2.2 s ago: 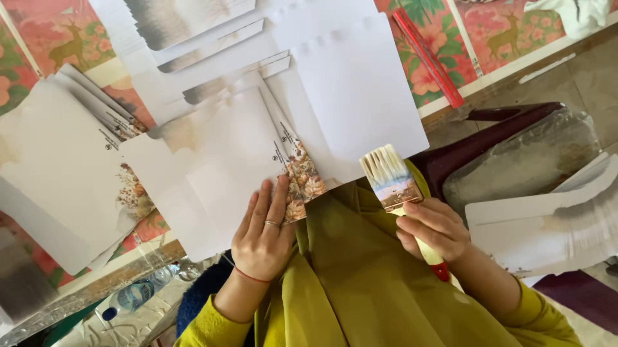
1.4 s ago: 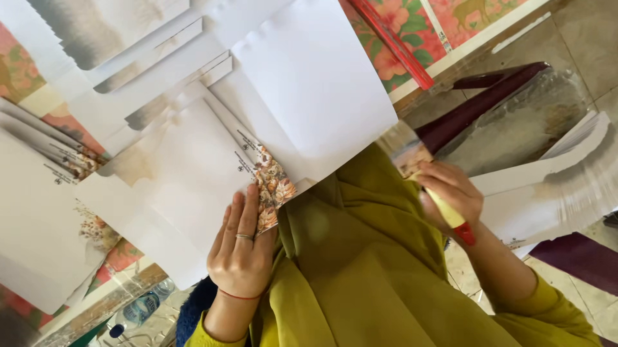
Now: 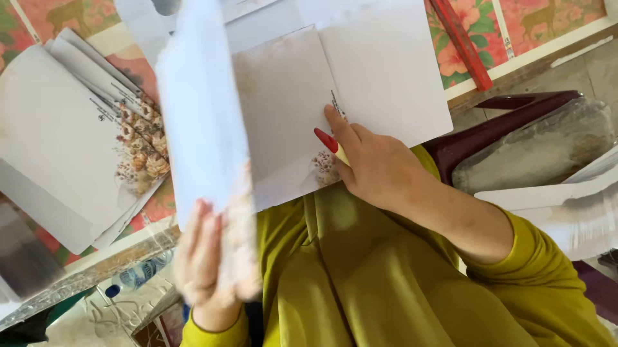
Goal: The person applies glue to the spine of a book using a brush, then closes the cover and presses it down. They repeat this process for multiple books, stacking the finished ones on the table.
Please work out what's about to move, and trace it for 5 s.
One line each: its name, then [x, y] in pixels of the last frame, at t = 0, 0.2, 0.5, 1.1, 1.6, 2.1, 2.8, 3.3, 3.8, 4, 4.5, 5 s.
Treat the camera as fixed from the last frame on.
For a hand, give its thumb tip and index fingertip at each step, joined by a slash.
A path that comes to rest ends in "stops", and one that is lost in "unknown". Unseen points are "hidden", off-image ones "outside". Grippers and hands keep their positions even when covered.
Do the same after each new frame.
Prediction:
glue brush with yellow and red handle: [340, 152] [364, 147] [383, 83] [542, 128] [434, 183] [445, 177] [431, 198] [359, 148] [472, 130] [478, 120] [490, 92] [500, 99]
bunch of folded floral covers: [205, 145] [247, 128] [254, 130] [228, 134] [232, 132] [234, 127] [244, 135] [203, 121] [77, 115] [62, 139] [83, 134] [96, 143]
white cover sheet with floral print: hidden hidden [366, 83] [372, 91] [370, 72] [370, 72] [377, 91] [306, 102] hidden hidden hidden hidden
left hand: [243, 234]/[212, 240] [310, 199]/[311, 176] [313, 191]/[310, 194] [322, 189]/[306, 172] [328, 182]/[310, 164] [327, 182]/[309, 166] [321, 195]/[313, 180] [279, 244]/[277, 218] [211, 237]/[187, 212] [181, 159]/[126, 137] [141, 163]/[139, 137] [140, 168]/[141, 139]
right hand: [336, 163]/[330, 111] [348, 152]/[329, 113] [335, 53]/[323, 68] outside/[567, 136] [421, 198]/[419, 195] [435, 195]/[433, 188] [388, 151]/[392, 159] [347, 152]/[342, 103] [491, 73]/[468, 63] [536, 62]/[496, 68] [567, 68]/[514, 73] [568, 73]/[520, 77]

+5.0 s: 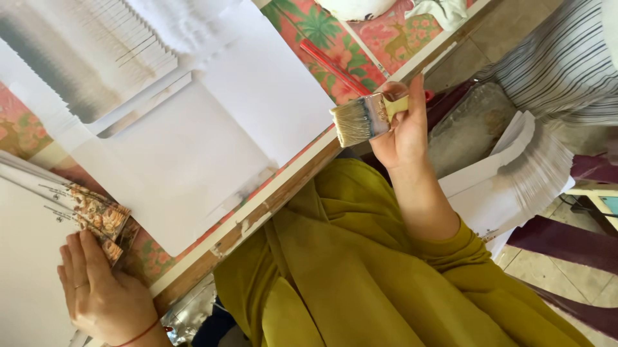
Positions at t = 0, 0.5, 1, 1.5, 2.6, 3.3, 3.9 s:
glue brush with yellow and red handle: [382, 111] [383, 106] [373, 107] [389, 69] outside outside outside
bunch of folded floral covers: [39, 251] [45, 234] [48, 232] [10, 239] outside outside outside
left hand: [88, 260]/[84, 233] [105, 247]/[83, 232] [103, 258]/[82, 230] [103, 252]/[79, 232] [87, 261]/[76, 239] [80, 267]/[77, 245] [77, 269]/[71, 245]
right hand: [419, 79]/[387, 91] [421, 81]/[386, 86] [419, 86]/[383, 88] [414, 68]/[411, 69] outside outside outside

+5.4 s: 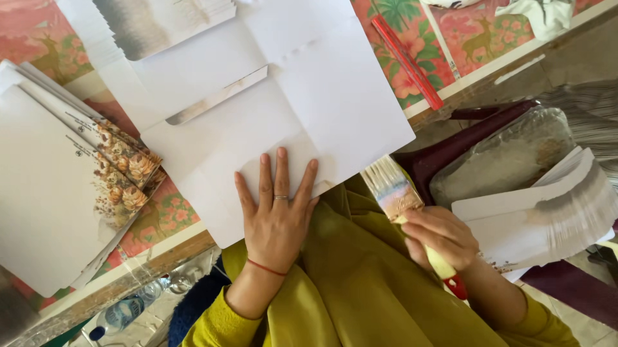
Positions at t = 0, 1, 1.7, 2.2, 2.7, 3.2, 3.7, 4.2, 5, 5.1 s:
glue brush with yellow and red handle: [410, 218] [458, 166] [350, 165] [503, 140] [383, 212] [405, 205] [476, 188] [343, 166] [510, 110] [533, 109]
bunch of folded floral covers: [280, 135] [307, 132] [257, 150] [177, 118] [206, 164] [212, 168] [209, 166] [201, 179] [209, 153] [210, 149]
white cover sheet with floral print: hidden hidden hidden [312, 58] [337, 101] [337, 101] [351, 110] [278, 143] hidden hidden
left hand: [318, 194]/[318, 161] [331, 200]/[326, 164] [317, 190]/[316, 156] [283, 151]/[265, 144] [311, 195]/[289, 188] [312, 200]/[291, 194] [301, 210]/[291, 188] [270, 211]/[268, 183] [302, 193]/[289, 184] [320, 199]/[294, 193]
right hand: [403, 240]/[400, 233] [455, 117]/[438, 125] [329, 166]/[326, 148] [561, 160]/[520, 143] [391, 225]/[386, 218] [403, 220]/[402, 208] [489, 165]/[475, 172] [334, 168]/[322, 122] [553, 59]/[509, 47] [602, 113]/[546, 89]

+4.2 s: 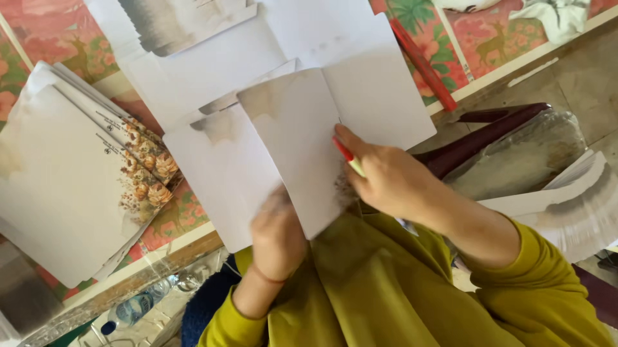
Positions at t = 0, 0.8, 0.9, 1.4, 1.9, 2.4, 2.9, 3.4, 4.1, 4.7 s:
glue brush with yellow and red handle: [357, 168] [525, 116] [547, 115] [424, 202] [397, 204] [413, 202] [469, 183] [345, 167] [552, 136] [432, 189]
bunch of folded floral covers: [222, 178] [231, 153] [231, 149] [229, 161] [236, 151] [242, 151] [258, 147] [214, 164] [181, 84] [244, 140]
white cover sheet with floral print: hidden [358, 111] [359, 111] [358, 105] [358, 105] [358, 105] [370, 109] [291, 143] hidden hidden
white cover sheet with floral print: hidden hidden hidden hidden hidden hidden hidden hidden [340, 55] [365, 98]
left hand: [287, 210]/[285, 183] [318, 193]/[305, 184] [335, 199]/[309, 193] [329, 195]/[307, 183] [332, 192]/[308, 179] [336, 196]/[311, 193] [342, 199]/[322, 184] [243, 232]/[224, 216] [285, 144]/[274, 124] [340, 195]/[306, 204]
right hand: [348, 170]/[337, 125] [568, 67]/[524, 54] [616, 119]/[560, 95] [417, 221]/[419, 213] [398, 221]/[395, 212] [408, 214]/[413, 207] [456, 153]/[441, 158] [346, 172]/[340, 123] [617, 148]/[546, 127] [424, 201]/[428, 195]

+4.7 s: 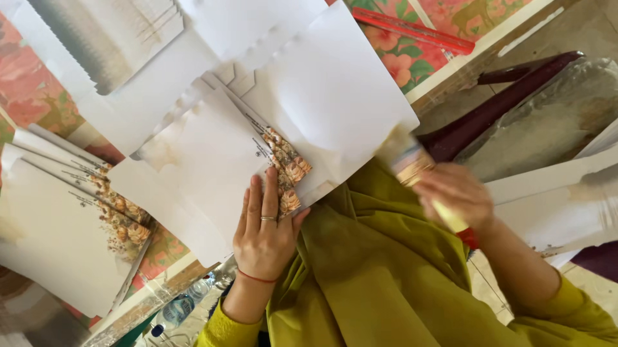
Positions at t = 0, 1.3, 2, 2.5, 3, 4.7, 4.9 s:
glue brush with yellow and red handle: [425, 183] [327, 173] [506, 138] [385, 210] [382, 214] [484, 130] [487, 156]
bunch of folded floral covers: [208, 169] [192, 182] [131, 172] [201, 185] [207, 187] [76, 145] [171, 142]
white cover sheet with floral print: [328, 101] [269, 152] hidden hidden hidden hidden hidden
left hand: [313, 210]/[284, 220] [225, 255]/[217, 226] [248, 229]/[256, 213] [298, 207]/[285, 200] [302, 214]/[290, 206] [223, 179]/[198, 162] [264, 170]/[252, 157]
right hand: [418, 196]/[419, 191] [323, 181]/[316, 130] [584, 137]/[522, 121] [384, 228]/[378, 225] [389, 231]/[385, 228] [566, 101]/[508, 78] [535, 177]/[499, 153]

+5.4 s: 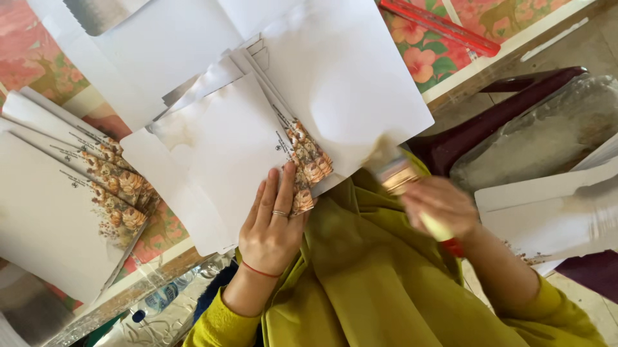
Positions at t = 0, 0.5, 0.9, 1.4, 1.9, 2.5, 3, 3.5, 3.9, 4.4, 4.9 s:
glue brush with yellow and red handle: [410, 193] [449, 180] [535, 200] [338, 157] [353, 162] [470, 171] [431, 197] [494, 181] [438, 174] [320, 162] [487, 161]
bunch of folded floral covers: [222, 154] [226, 152] [198, 85] [207, 167] [227, 154] [205, 158] [205, 160] [198, 157] [213, 158] [125, 170] [233, 199]
white cover sheet with floral print: [343, 87] [343, 87] [343, 87] [283, 132] hidden hidden hidden hidden hidden hidden hidden
white cover sheet with floral print: hidden hidden hidden hidden hidden [340, 86] [340, 86] [351, 88] [364, 96] [257, 143] hidden
left hand: [316, 203]/[300, 202] [317, 198]/[303, 183] [230, 212]/[247, 238] [284, 206]/[283, 198] [297, 231]/[292, 211] [310, 205]/[288, 184] [309, 201]/[287, 187] [287, 202]/[271, 180] [306, 213]/[283, 197] [168, 266]/[178, 234] [291, 260]/[250, 273]
right hand: [411, 204]/[410, 199] [439, 193]/[438, 189] [576, 160]/[549, 165] [326, 165]/[314, 121] [330, 160]/[316, 133] [493, 200]/[493, 197] [425, 216]/[424, 209] [496, 185]/[488, 183] [405, 148]/[381, 107] [318, 171]/[309, 119] [479, 119]/[466, 97]

